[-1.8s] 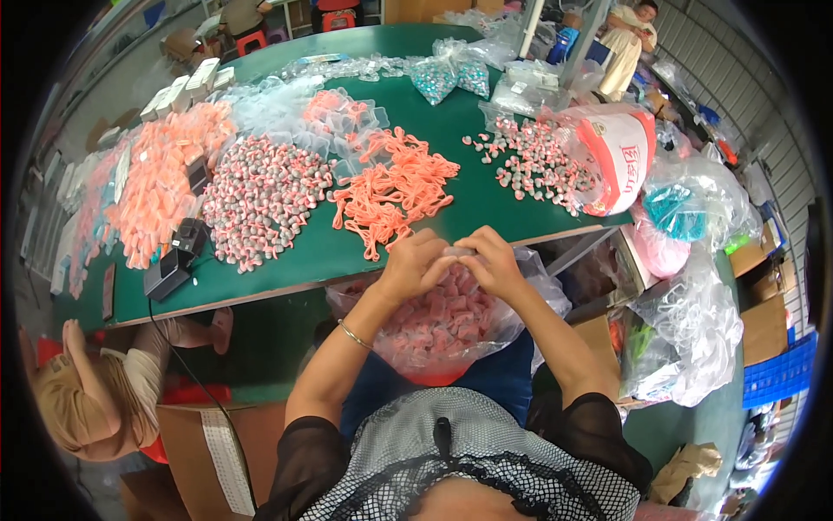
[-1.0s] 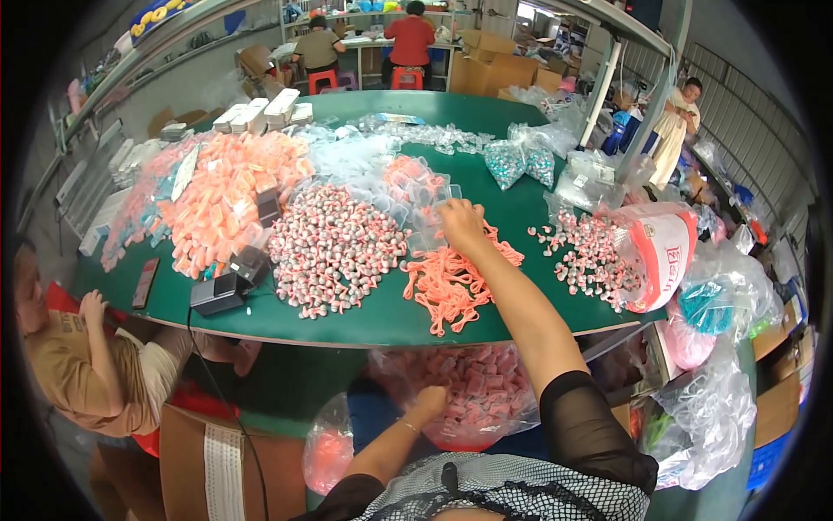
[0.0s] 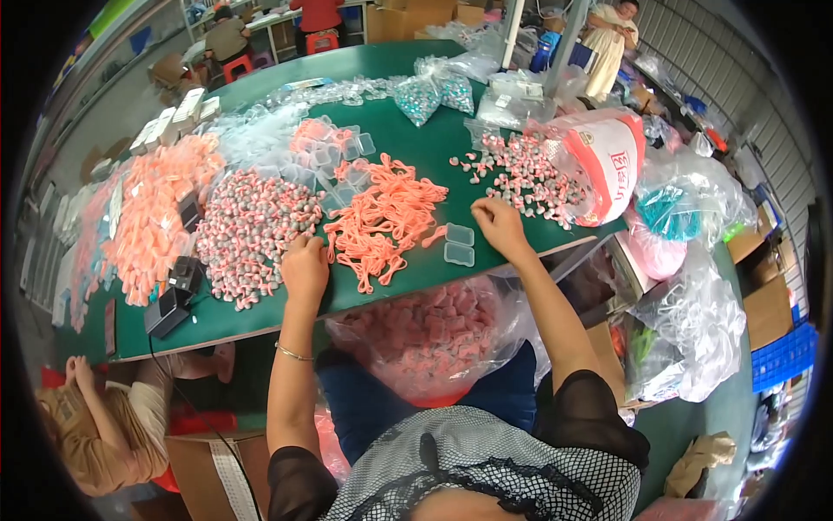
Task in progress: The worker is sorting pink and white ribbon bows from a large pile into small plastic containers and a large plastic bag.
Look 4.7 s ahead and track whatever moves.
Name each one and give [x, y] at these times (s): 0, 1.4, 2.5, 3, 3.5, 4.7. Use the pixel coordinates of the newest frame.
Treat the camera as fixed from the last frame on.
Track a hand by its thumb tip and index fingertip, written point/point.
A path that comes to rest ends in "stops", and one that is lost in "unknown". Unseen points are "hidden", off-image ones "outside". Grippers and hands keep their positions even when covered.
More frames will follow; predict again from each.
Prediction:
bundled salmon-pink cord: [433, 236] [433, 236] [437, 241] [457, 243] [460, 262] hidden
left hand: [320, 247]/[318, 244] [456, 268]/[453, 246] [460, 275]/[454, 252] [458, 274]/[453, 251] [456, 276]/[450, 244] [453, 271]/[443, 241]
right hand: [476, 211]/[476, 209] [476, 261]/[471, 259] [445, 236]/[443, 233] [471, 247]/[471, 244] [471, 261]/[468, 254] [468, 260]/[473, 255]

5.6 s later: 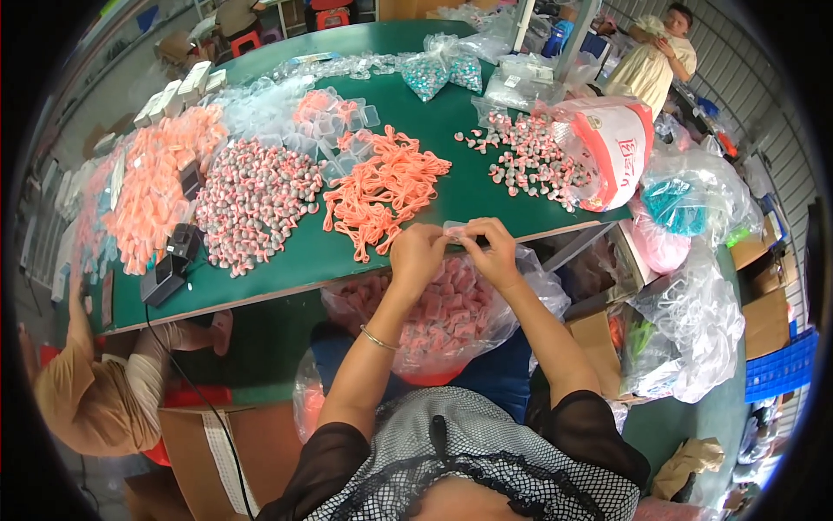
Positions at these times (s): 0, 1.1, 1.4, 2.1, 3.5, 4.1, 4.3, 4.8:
small clear plastic case: hidden hidden hidden [359, 149] [455, 219] stops
left hand: [447, 238]/[442, 237] [451, 242]/[456, 221] [455, 251]/[451, 238] [430, 319]/[427, 314] [327, 181]/[323, 176] [415, 247]/[409, 240] [417, 253]/[413, 248] [415, 249]/[417, 244]
right hand: [463, 237]/[469, 233] [466, 247]/[469, 235] [468, 250]/[465, 232] [374, 158]/[364, 134] [473, 202]/[471, 193] [493, 179]/[492, 177] [487, 198]/[487, 195] [490, 212]/[487, 206]

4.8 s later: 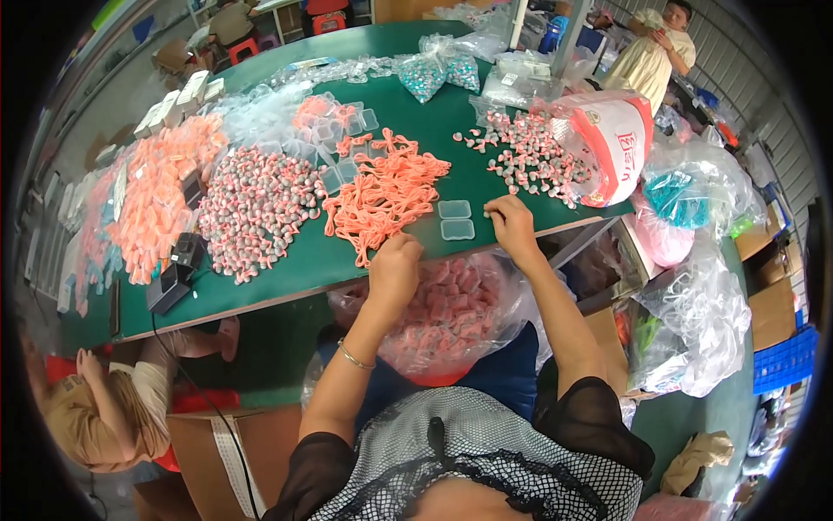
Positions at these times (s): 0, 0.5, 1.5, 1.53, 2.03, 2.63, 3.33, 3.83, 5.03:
bundled salmon-pink cord: hidden hidden [437, 190] [437, 190] [460, 192] [454, 218] [457, 228] [458, 229] hidden
left hand: [416, 252]/[418, 246] [447, 227]/[447, 219] [455, 245]/[448, 222] [455, 245]/[448, 222] [453, 244]/[446, 221] [452, 245]/[444, 220] [453, 246]/[448, 222] [455, 246]/[446, 220] [444, 240]/[440, 239]
right hand: [491, 212]/[488, 206] [480, 219]/[479, 211] [439, 195]/[435, 184] [438, 196]/[435, 185] [470, 197]/[470, 188] [470, 218]/[468, 211] [469, 223]/[469, 217] [465, 215]/[464, 204] [466, 236]/[467, 227]

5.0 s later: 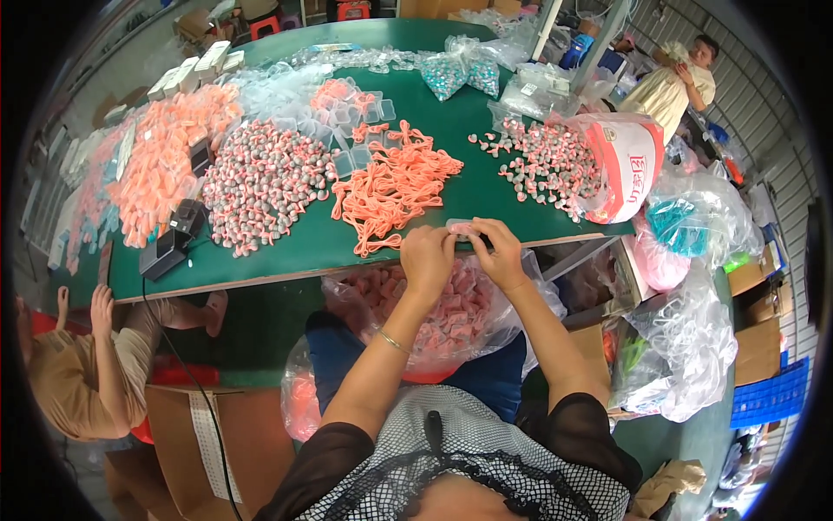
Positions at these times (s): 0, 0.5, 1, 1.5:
left hand: [452, 236]/[448, 235] [431, 248]/[429, 223] [437, 232]/[437, 208] [451, 242]/[450, 225]
right hand: [475, 235]/[476, 226] [447, 232]/[446, 223] [449, 229]/[449, 225] [464, 241]/[466, 227]

